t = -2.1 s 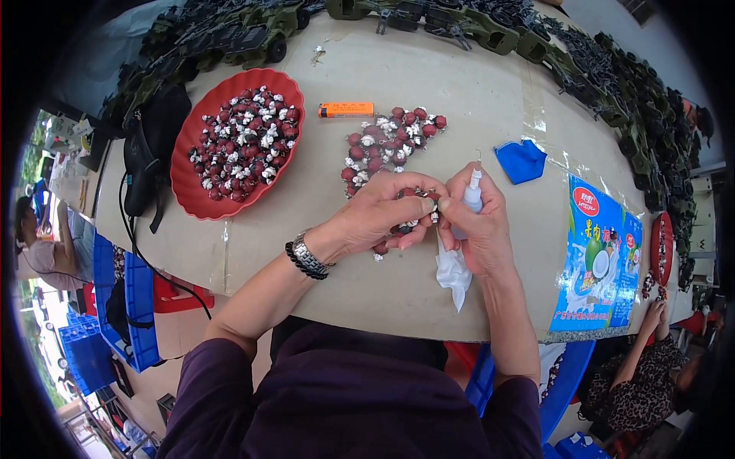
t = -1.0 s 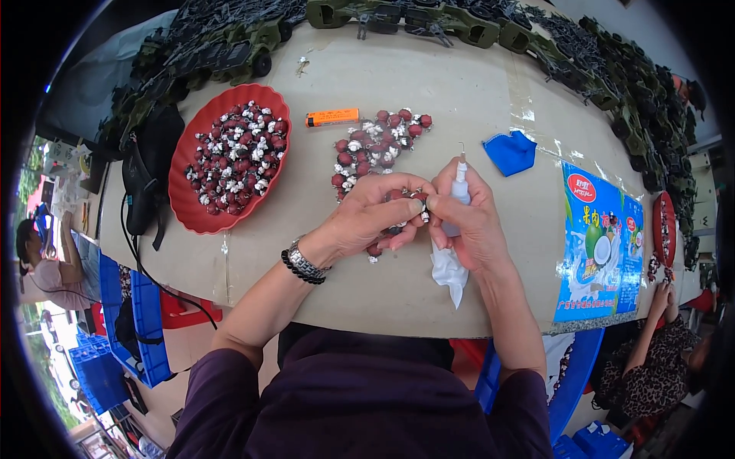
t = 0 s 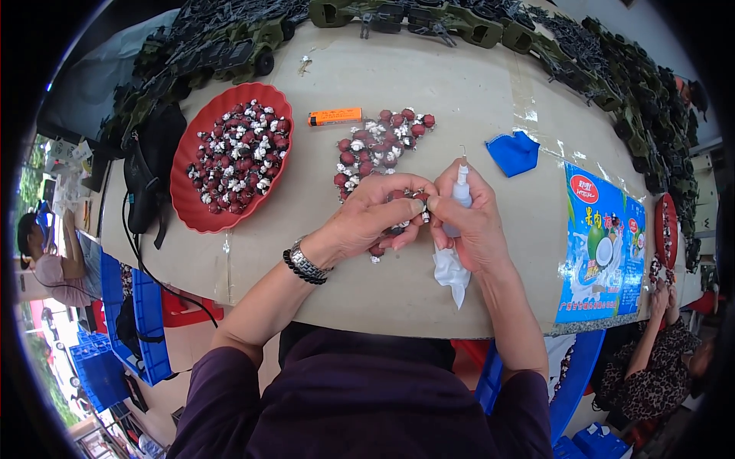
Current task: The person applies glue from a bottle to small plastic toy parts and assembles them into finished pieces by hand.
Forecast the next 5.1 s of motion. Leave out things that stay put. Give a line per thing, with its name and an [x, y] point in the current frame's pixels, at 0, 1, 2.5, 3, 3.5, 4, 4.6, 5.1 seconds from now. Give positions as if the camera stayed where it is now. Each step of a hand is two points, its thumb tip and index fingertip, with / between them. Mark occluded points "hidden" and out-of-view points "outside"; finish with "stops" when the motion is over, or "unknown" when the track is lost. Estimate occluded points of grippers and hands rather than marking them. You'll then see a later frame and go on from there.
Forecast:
small white glue bottle: [461, 196] [460, 198] [465, 194] [441, 186] [443, 183] [442, 184] [474, 187] [471, 208]
handful of red and white toy figures: [417, 204] [415, 206] [422, 204] [393, 220] [395, 216] [395, 217] [423, 201] [414, 187]
left hand: [421, 207]/[438, 203] [421, 207]/[439, 204] [424, 203]/[440, 201] [401, 200]/[416, 191] [401, 195]/[414, 187] [400, 195]/[413, 186] [424, 190]/[437, 184] [419, 196]/[416, 189]
right hand: [431, 200]/[445, 195] [433, 198]/[446, 196] [435, 195]/[448, 194] [418, 197]/[429, 195] [418, 196]/[429, 193] [418, 195]/[426, 193] [444, 189]/[452, 183] [432, 197]/[438, 188]

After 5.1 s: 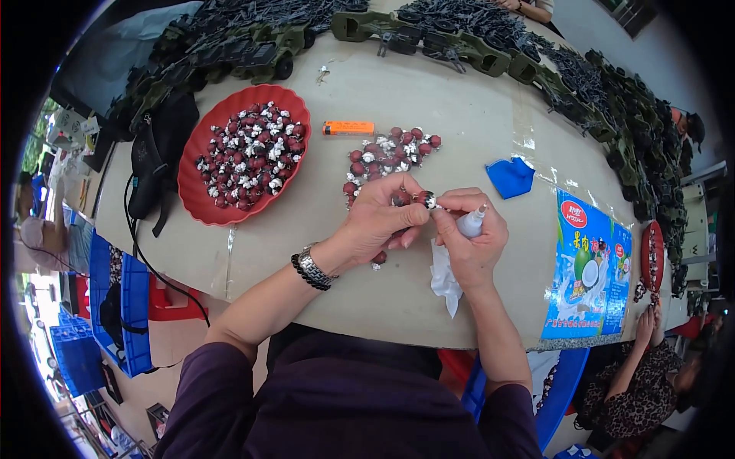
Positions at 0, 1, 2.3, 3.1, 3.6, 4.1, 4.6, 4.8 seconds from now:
small white glue bottle: [471, 223] [471, 220] [415, 233] [475, 207] stops
handful of red and white toy figures: [420, 200] [420, 201] [334, 150] hidden hidden hidden hidden hidden
red and white toy figure: hidden hidden [385, 230] [437, 197] [437, 212] stops
left hand: [424, 208]/[421, 202] [423, 195]/[434, 194] [318, 110]/[337, 107] [425, 197]/[432, 187] [430, 211]/[432, 207] stops
right hand: [435, 210]/[442, 203] [434, 216]/[447, 213] [396, 239]/[398, 221] [444, 204]/[443, 191] [447, 202]/[441, 200] stops

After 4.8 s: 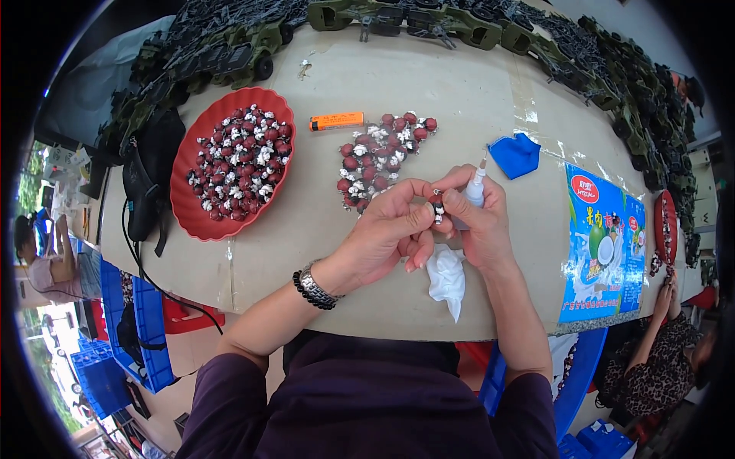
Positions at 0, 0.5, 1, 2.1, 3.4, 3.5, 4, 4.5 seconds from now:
small white glue bottle: [473, 193] [473, 197] [469, 199] [481, 201] [475, 231] [474, 231] [475, 220] [476, 215]
left hand: [429, 203]/[435, 201] [414, 186]/[442, 194] [414, 186]/[442, 197] [424, 198]/[441, 196] [427, 202]/[444, 187] [423, 203]/[444, 183] stops
right hand: [446, 188]/[442, 192] [441, 201]/[435, 182] [439, 209]/[431, 185] [448, 205]/[439, 186] [440, 211]/[449, 204] [440, 209]/[448, 204] [437, 209]/[447, 205] [434, 208]/[447, 206]

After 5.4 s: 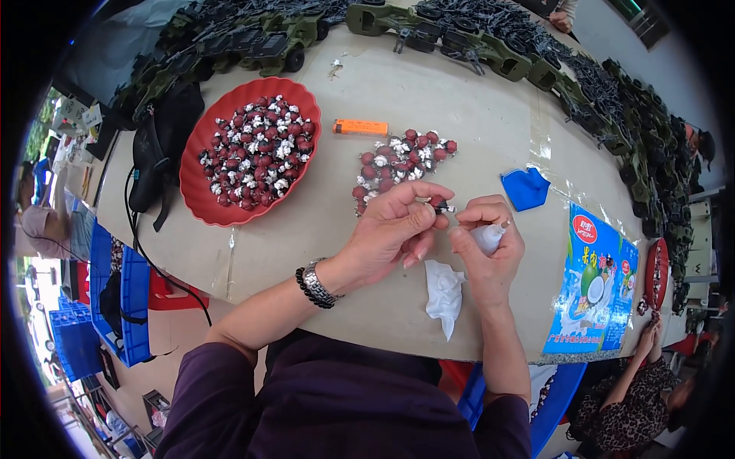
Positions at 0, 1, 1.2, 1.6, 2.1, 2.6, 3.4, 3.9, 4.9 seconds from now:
small white glue bottle: [488, 238] [474, 215] [471, 214] [469, 215] [469, 215] [471, 216] [469, 215] [470, 215] [484, 218]
red and white toy figure: [439, 205] [420, 180] [420, 179] [421, 180] [421, 181] [422, 182] [420, 182] [419, 182] [445, 223]
left hand: [431, 207]/[447, 195] [408, 177]/[430, 169] [408, 178]/[428, 168] [408, 178]/[429, 169] [412, 182]/[431, 171] [411, 183]/[430, 172] [408, 181]/[430, 173] [408, 181]/[430, 173] [436, 210]/[453, 224]
right hand: [450, 232]/[462, 218] [459, 227]/[476, 202] [458, 227]/[473, 202] [458, 228]/[469, 203] [458, 228]/[469, 203] [458, 228]/[470, 203] [459, 228]/[471, 203] [459, 227]/[471, 203] [459, 226]/[460, 201]

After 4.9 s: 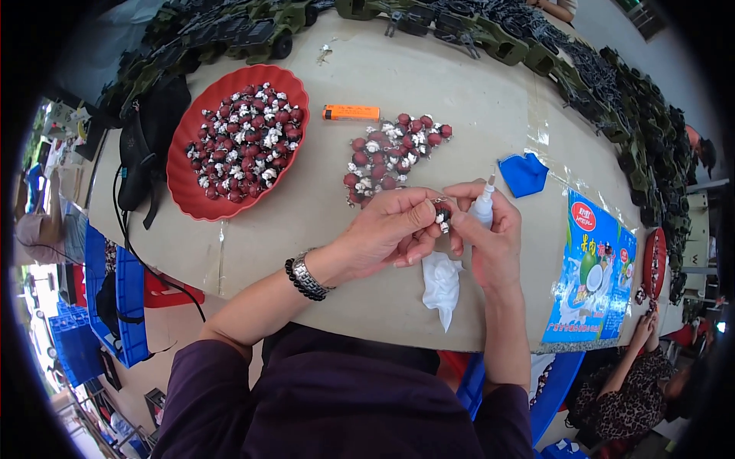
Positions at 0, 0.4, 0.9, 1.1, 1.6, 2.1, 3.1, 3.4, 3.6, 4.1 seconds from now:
small white glue bottle: [482, 208] [484, 213] [486, 212] [485, 211] [483, 212] [483, 215] [483, 214] [481, 223] [478, 223] [485, 221]
red and white toy figure: [442, 213] [444, 219] [448, 221] [447, 221] [444, 222] [443, 229] [441, 227] [438, 226] [443, 209] [437, 204]
left hand: [432, 200]/[450, 214] [437, 208]/[455, 223] [442, 216]/[457, 226] [439, 217]/[453, 226] [441, 218]/[458, 222] [439, 225]/[462, 219] [439, 220]/[447, 233] [438, 210]/[452, 215] [440, 207]/[448, 202] [434, 207]/[452, 198]
right hand: [457, 216]/[457, 190] [452, 221]/[454, 210] [456, 220]/[460, 214] [455, 219]/[460, 213] [452, 221]/[454, 213] [449, 227]/[456, 222] [448, 227]/[450, 212] [445, 229]/[442, 209] [447, 220]/[453, 201] [449, 213]/[459, 206]

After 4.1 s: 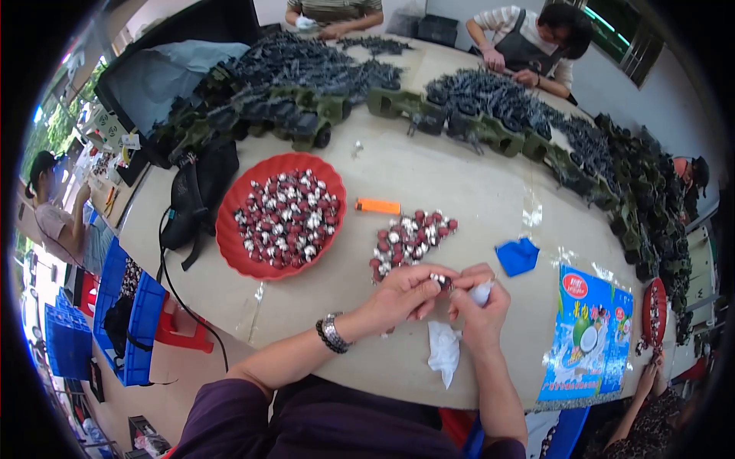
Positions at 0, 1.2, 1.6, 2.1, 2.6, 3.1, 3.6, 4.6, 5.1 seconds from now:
red and white toy figure: [442, 281] [444, 295] stops
left hand: [440, 284]/[455, 276] [441, 288]/[456, 297] [440, 288]/[456, 297] [440, 288]/[454, 299] [439, 287]/[450, 297] stops

